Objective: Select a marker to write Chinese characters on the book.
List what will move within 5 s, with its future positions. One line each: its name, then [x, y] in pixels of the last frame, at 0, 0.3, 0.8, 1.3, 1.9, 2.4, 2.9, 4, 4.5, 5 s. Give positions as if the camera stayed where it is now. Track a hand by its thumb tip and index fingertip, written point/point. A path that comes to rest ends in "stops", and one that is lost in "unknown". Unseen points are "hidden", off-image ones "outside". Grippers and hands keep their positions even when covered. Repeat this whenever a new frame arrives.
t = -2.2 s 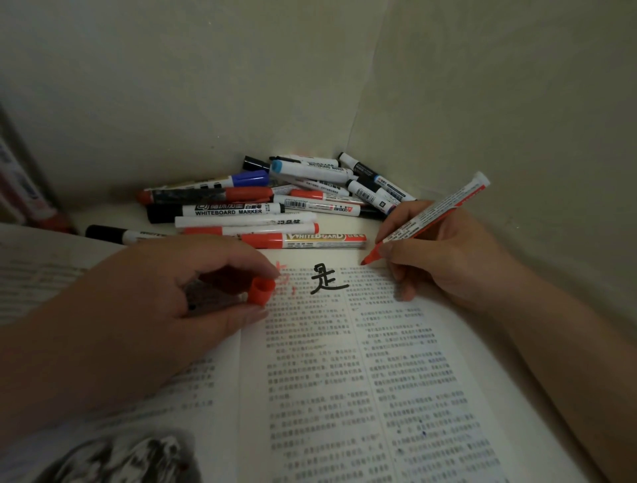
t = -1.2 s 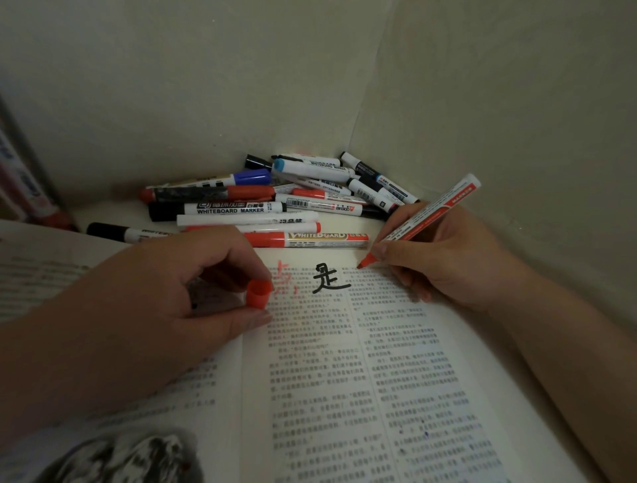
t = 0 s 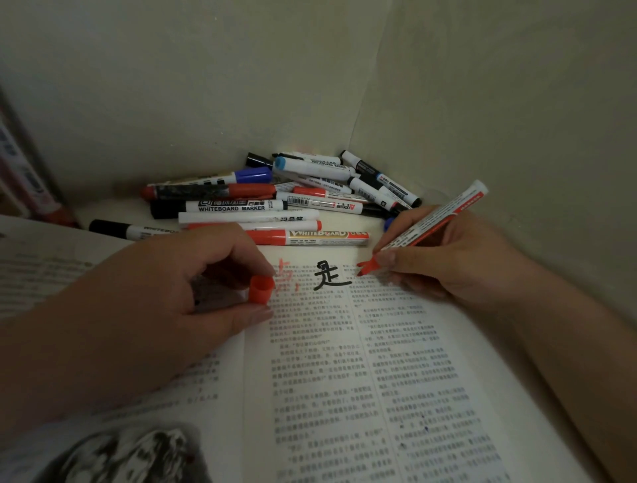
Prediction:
red and white marker: [426, 226] [433, 212] [431, 218] [452, 215] [349, 247] [311, 251] [302, 255] outside hidden hidden
red marker cap: [261, 289] [261, 289] [261, 290] [264, 292] [273, 329] [270, 329] [268, 334] hidden hidden hidden
red marker cap: [267, 237] [267, 237] [267, 237] [267, 237] [267, 237] [267, 237] [267, 237] [267, 237] [267, 237] [284, 249]
left hand: [279, 315]/[274, 275] [279, 320]/[275, 277] [286, 315]/[278, 274] [279, 324]/[288, 250] [300, 350]/[319, 222] [293, 345]/[311, 208] [285, 341]/[308, 213] [227, 228]/[231, 258] [215, 207]/[208, 250] [233, 212]/[234, 251]
right hand: [372, 259]/[377, 258] [388, 249]/[402, 247] [379, 247]/[393, 249] [386, 240]/[390, 222] [280, 291]/[287, 292] [286, 265]/[290, 263] [274, 267]/[278, 232] outside [260, 170]/[247, 173] [324, 250]/[312, 240]

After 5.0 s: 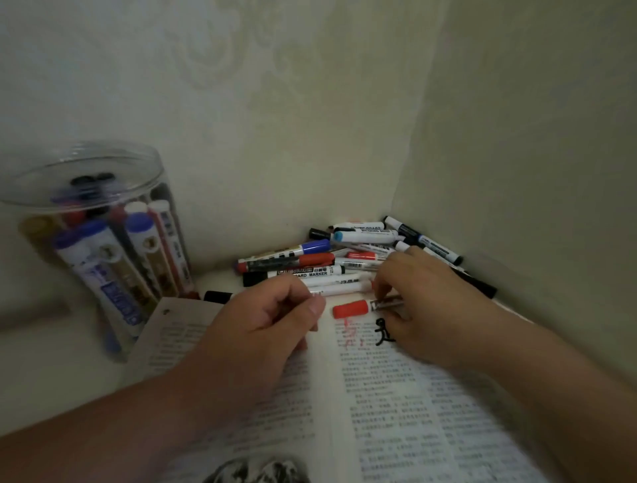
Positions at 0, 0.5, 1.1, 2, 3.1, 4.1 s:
red whiteboard marker with gold label: [378, 305] [369, 332] [377, 301] [441, 270] [411, 319] [418, 321]
red marker cap: [349, 310] [327, 319] [316, 312] [300, 302] [315, 319] [315, 320]
left hand: [324, 289]/[320, 316] [354, 337]/[350, 299] [352, 330]/[374, 312] [305, 312]/[333, 287] [338, 328]/[349, 296] [340, 333]/[350, 300]
right hand: [383, 309]/[372, 301] [375, 349]/[377, 342] [354, 312]/[343, 300] [397, 246]/[424, 273] [365, 343]/[376, 346] [372, 353]/[386, 349]

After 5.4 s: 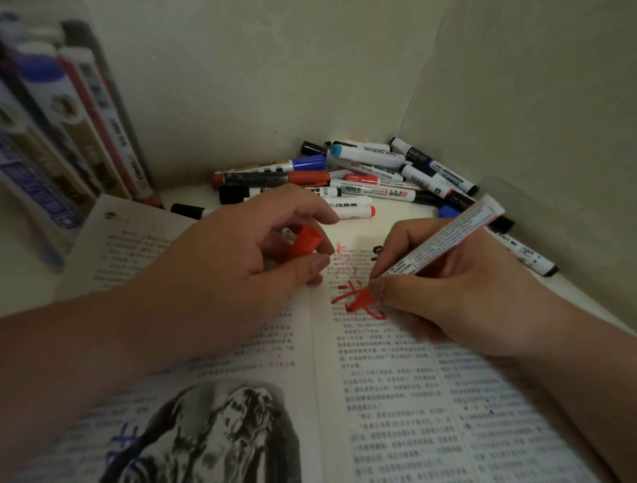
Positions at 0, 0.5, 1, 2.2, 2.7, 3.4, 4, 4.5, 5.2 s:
red whiteboard marker with gold label: [430, 249] [428, 252] [430, 247] [397, 229] [379, 210] [315, 104] outside outside hidden
red marker cap: [304, 244] [305, 245] [310, 254] [344, 307] [324, 282] [264, 218] outside [6, 13] hidden
left hand: [332, 259]/[349, 217] [340, 262]/[354, 213] [341, 284]/[353, 211] [374, 326]/[368, 318] [353, 301]/[331, 300] [248, 186]/[284, 180] [251, 211]/[284, 204] [255, 219]/[285, 211] [255, 224]/[286, 213]
right hand: [362, 286]/[378, 291] [360, 289]/[369, 289] [372, 290]/[391, 295] [346, 273]/[338, 219] [360, 208]/[387, 117] [314, 35]/outside unknown

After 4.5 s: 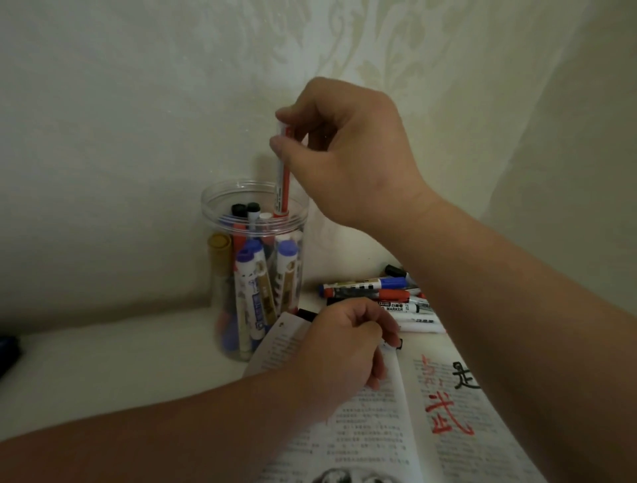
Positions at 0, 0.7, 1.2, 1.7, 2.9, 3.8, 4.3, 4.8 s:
black and white marker: hidden hidden hidden [505, 358] [581, 391] [596, 376] [603, 371] [594, 354]
black marker cap: [306, 315] [306, 315] [356, 342] [419, 376] [479, 394] [436, 360] [443, 360] [429, 327]
left hand: [367, 332]/[395, 330] [368, 335]/[397, 333] [355, 319]/[386, 324] [421, 352]/[419, 340] outside/[435, 368] [502, 375]/[510, 372] [512, 376]/[499, 362] [461, 337]/[494, 324]
right hand: [283, 136]/[288, 131] [333, 148]/[313, 172] [382, 345]/[379, 337] [513, 308]/[503, 332] [534, 294]/[545, 349] [486, 352]/[487, 349] [513, 351]/[521, 352] [526, 345]/[534, 346]

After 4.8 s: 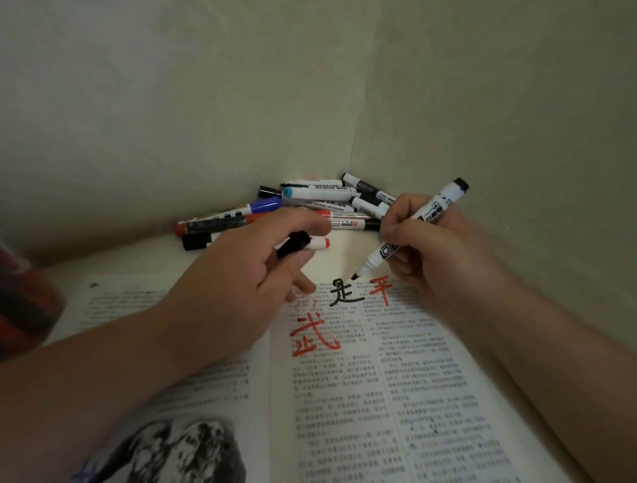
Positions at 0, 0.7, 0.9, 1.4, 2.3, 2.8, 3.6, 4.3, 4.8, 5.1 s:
black and white marker: [413, 226] [403, 241] [429, 254] [423, 269] [412, 274] [421, 259] [427, 259] [420, 273] [421, 266] [431, 254]
black marker cap: [293, 244] [294, 241] [294, 240] [295, 238] [275, 253] [268, 257] [281, 255] [293, 267] [316, 267] [328, 284]
left hand: [309, 246]/[339, 221] [288, 238]/[325, 245] [291, 239]/[334, 241] [291, 253]/[329, 204] [289, 250]/[329, 232] [292, 240]/[329, 239] [290, 267]/[323, 225] [321, 270]/[321, 250] [337, 271]/[336, 259] [342, 294]/[346, 275]
right hand: [384, 239]/[391, 239] [361, 278]/[358, 272] [383, 289]/[381, 281] [375, 296]/[376, 289] [369, 301]/[371, 303] [376, 287]/[387, 293] [383, 292]/[393, 296] [378, 307]/[379, 308] [379, 294]/[384, 300] [386, 299]/[389, 285]

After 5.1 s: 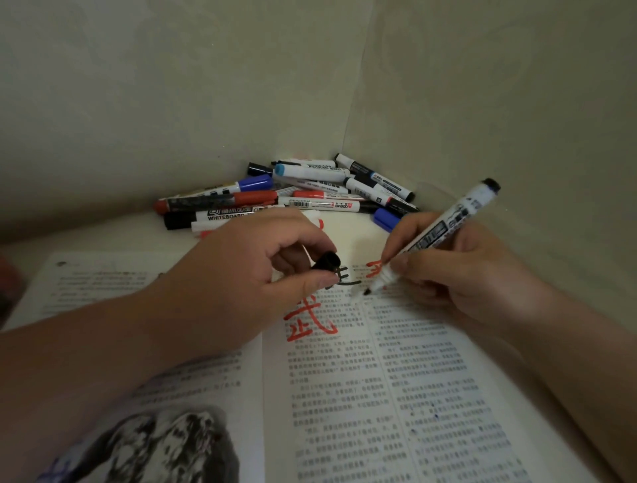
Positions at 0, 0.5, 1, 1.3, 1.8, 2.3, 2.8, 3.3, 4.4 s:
black and white marker: [436, 233] [429, 214] [369, 234] [353, 241] [365, 235] hidden hidden hidden hidden
black marker cap: [326, 264] [337, 287] [332, 304] [331, 303] [331, 305] hidden hidden hidden hidden
left hand: [342, 274]/[345, 255] [353, 298]/[368, 230] [347, 304]/[370, 219] [349, 311]/[366, 237] [343, 295]/[350, 239] unknown
right hand: [387, 280]/[390, 266] [399, 240]/[375, 237] [343, 265]/[402, 122] [331, 268]/[348, 152] [377, 220]/[384, 138] unknown

